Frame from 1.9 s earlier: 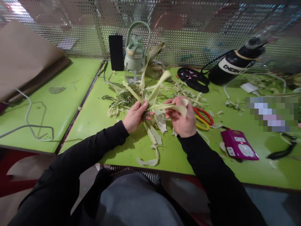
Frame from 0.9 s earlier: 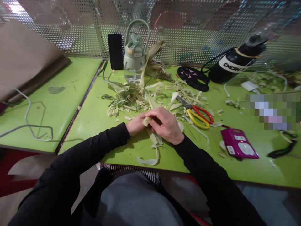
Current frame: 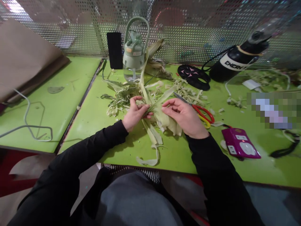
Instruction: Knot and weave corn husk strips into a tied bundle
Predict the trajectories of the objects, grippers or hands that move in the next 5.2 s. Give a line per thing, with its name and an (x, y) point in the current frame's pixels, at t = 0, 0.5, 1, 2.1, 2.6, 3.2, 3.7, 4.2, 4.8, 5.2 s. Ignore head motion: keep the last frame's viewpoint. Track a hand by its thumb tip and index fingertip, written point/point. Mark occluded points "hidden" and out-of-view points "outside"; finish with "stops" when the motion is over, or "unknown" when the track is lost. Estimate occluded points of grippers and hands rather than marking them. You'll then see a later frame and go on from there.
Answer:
knotted corn husk strip bundle: (153, 109) (155, 109) (155, 107) (152, 108) (147, 106) (155, 114) (155, 115) (149, 109) (156, 110) (158, 110)
left hand: (148, 105)/(143, 100) (157, 115)/(155, 110) (157, 108)/(151, 106) (153, 106)/(151, 106) (147, 102)/(148, 103) (160, 119)/(156, 114) (156, 116)/(155, 114) (146, 106)/(153, 107) (157, 114)/(161, 117) (156, 113)/(160, 116)
right hand: (160, 108)/(162, 108) (165, 106)/(167, 97) (157, 108)/(159, 105) (156, 108)/(156, 109) (154, 113)/(159, 114) (157, 107)/(160, 107) (157, 106)/(160, 112) (156, 109)/(161, 109) (158, 107)/(158, 105) (163, 103)/(162, 108)

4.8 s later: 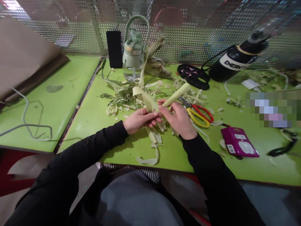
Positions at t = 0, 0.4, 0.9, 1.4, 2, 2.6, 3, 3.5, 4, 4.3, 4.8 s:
knotted corn husk strip bundle: (156, 109) (158, 109) (156, 107) (156, 109) (156, 111) (151, 108) (149, 105) (155, 107) (152, 107) (151, 108) (149, 106)
left hand: (157, 113)/(161, 116) (157, 112)/(161, 116) (157, 110)/(159, 107) (155, 111)/(160, 106) (154, 114)/(159, 107) (151, 107)/(156, 108) (149, 105)/(154, 106) (153, 110)/(157, 109) (152, 110)/(153, 110) (151, 108)/(151, 108) (150, 105)/(150, 107)
right hand: (158, 107)/(158, 105) (163, 102)/(162, 108) (165, 100)/(164, 110) (175, 101)/(173, 99) (174, 101)/(171, 104) (157, 129)/(162, 126) (148, 133)/(147, 133) (159, 107)/(157, 105) (154, 110)/(153, 111) (154, 115)/(151, 114) (153, 117)/(147, 114)

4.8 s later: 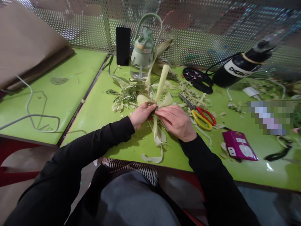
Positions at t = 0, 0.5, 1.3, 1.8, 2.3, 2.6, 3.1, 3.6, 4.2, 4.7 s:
knotted corn husk strip bundle: (156, 105) (158, 106) (164, 110) (166, 111) (166, 116) (158, 110) (163, 111) (164, 111) (161, 112) (161, 111)
left hand: (157, 105)/(157, 107) (157, 105)/(158, 106) (164, 112)/(168, 113) (166, 115)/(168, 117) (171, 122)/(174, 120) (162, 116)/(164, 115) (162, 111)/(166, 109) (161, 112)/(166, 110) (160, 106)/(165, 108) (161, 111)/(164, 107)
right hand: (160, 116)/(154, 113) (163, 111)/(164, 110) (167, 106)/(168, 111) (168, 105)/(168, 108) (164, 108)/(165, 111) (157, 117)/(161, 103) (166, 111)/(170, 110) (167, 111)/(170, 108) (164, 112)/(164, 112) (164, 112)/(166, 111)

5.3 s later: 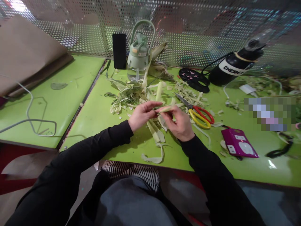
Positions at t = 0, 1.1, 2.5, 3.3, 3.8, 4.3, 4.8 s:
knotted corn husk strip bundle: (159, 110) (163, 109) (163, 106) (161, 109) (162, 108) (162, 108) (159, 110)
left hand: (157, 112)/(161, 105) (162, 115)/(161, 109) (163, 108)/(157, 108) (160, 114)/(159, 112) (161, 111)/(158, 113) (160, 108)/(157, 110) (158, 111)/(155, 111)
right hand: (161, 113)/(159, 113) (160, 108)/(169, 106) (166, 106)/(167, 108) (160, 112)/(160, 113) (166, 105)/(167, 111) (176, 101)/(167, 103) (163, 110)/(160, 110)

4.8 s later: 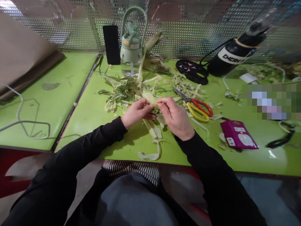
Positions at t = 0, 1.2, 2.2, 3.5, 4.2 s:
left hand: (153, 106)/(151, 106) (154, 108)/(154, 107) (154, 107)/(151, 107) (154, 112)/(152, 109) (154, 113)/(149, 111)
right hand: (159, 105)/(155, 105) (158, 109)/(158, 111) (159, 107)/(156, 106) (156, 110)/(157, 109) (152, 116)/(150, 110)

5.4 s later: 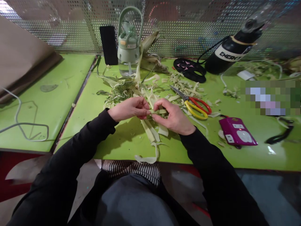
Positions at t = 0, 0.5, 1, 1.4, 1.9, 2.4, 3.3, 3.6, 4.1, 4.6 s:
knotted corn husk strip bundle: (152, 112) (150, 110) (151, 110) (147, 100) (151, 103) (153, 104) (150, 103) (153, 102) (153, 104) (157, 110)
left hand: (150, 112)/(147, 109) (153, 112)/(150, 114) (155, 118)/(148, 118) (154, 104)/(152, 99) (157, 107)/(159, 102) (162, 109)/(143, 116) (153, 107)/(151, 105) (153, 105)/(152, 111) (156, 108)/(154, 114) (159, 112)/(148, 121)
right hand: (153, 114)/(156, 111) (148, 117)/(148, 105) (155, 107)/(159, 105) (150, 109)/(154, 111) (155, 109)/(153, 106) (166, 97)/(160, 103) (157, 120)/(168, 126) (155, 103)/(155, 107) (154, 102)/(150, 104) (152, 105)/(155, 106)

